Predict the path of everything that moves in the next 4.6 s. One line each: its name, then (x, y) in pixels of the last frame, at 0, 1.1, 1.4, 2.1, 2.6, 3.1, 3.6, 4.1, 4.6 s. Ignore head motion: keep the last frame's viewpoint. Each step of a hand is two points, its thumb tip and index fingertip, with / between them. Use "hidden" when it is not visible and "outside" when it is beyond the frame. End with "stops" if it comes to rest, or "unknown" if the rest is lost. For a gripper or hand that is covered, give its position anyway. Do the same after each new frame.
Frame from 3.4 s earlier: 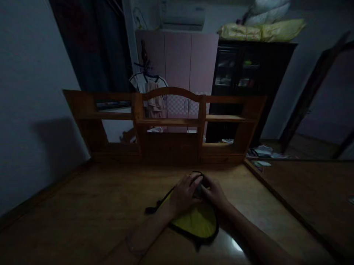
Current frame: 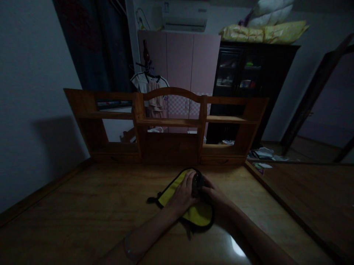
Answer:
yellow and gray cleaning cloth: (189, 206) (192, 210) (192, 210) (190, 208) (190, 213) stops
small dark glass jar: (196, 187) (197, 188) (197, 187) (191, 179) (196, 187) (197, 188) (196, 187) (195, 186) (198, 188)
left hand: (197, 195)/(198, 173) (195, 196)/(202, 175) (200, 196)/(200, 174) (199, 189)/(188, 169) (197, 194)/(201, 174) (195, 194)/(203, 177) (195, 192)/(200, 174) (191, 191)/(199, 173) (193, 192)/(204, 178)
right hand: (201, 189)/(196, 175) (201, 184)/(200, 187) (202, 182)/(200, 188) (201, 180)/(196, 179) (201, 186)/(197, 180) (198, 185)/(196, 179) (199, 182)/(196, 181) (199, 188)/(195, 178) (198, 187)/(196, 179)

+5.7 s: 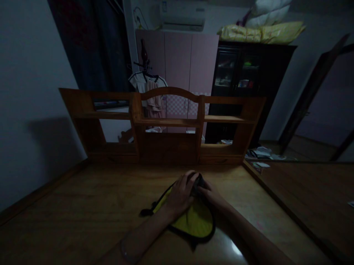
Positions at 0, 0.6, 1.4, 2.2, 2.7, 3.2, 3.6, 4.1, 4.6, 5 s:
left hand: (191, 194)/(198, 174) (198, 197)/(201, 176) (193, 198)/(200, 176) (193, 199)/(201, 178) (195, 199)/(201, 176) (197, 197)/(202, 177) (195, 197)/(200, 175) (201, 201)/(200, 176) stops

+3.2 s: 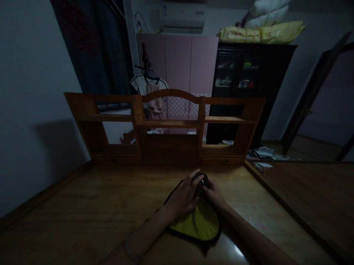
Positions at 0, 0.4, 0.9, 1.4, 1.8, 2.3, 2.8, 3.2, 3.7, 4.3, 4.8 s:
yellow and gray cleaning cloth: (193, 216) (190, 208) (188, 213) (188, 214) (190, 213) (191, 214) (191, 215) (191, 214) stops
left hand: (199, 197)/(203, 177) (197, 197)/(201, 176) (203, 201)/(202, 177) (205, 201)/(202, 177) (203, 200)/(201, 176) (202, 200)/(201, 177) (202, 201)/(202, 178) (202, 200)/(200, 176) stops

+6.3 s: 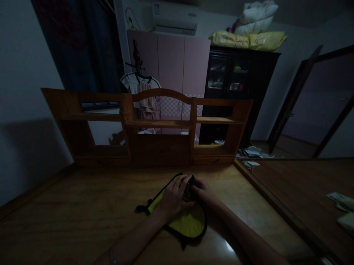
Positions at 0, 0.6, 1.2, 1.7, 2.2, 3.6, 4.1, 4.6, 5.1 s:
left hand: (193, 202)/(192, 177) (192, 202)/(193, 178) (192, 202)/(193, 177) (194, 201)/(191, 175) (190, 195)/(187, 172) (194, 202)/(193, 177) (194, 200)/(191, 175) stops

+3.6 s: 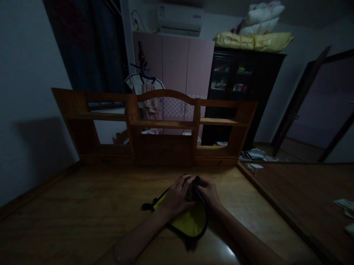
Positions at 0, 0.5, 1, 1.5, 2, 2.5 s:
right hand: (194, 185)/(192, 183) (195, 183)/(192, 185) (195, 187)/(191, 180) (196, 188)/(191, 179) (195, 188)/(191, 180) (194, 188)/(194, 170)

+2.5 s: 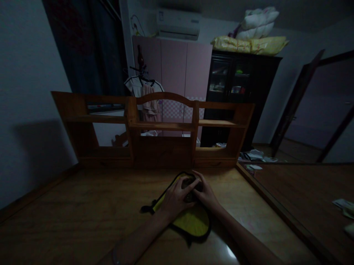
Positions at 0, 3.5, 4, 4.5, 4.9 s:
left hand: (191, 203)/(198, 181) (192, 197)/(189, 182) stops

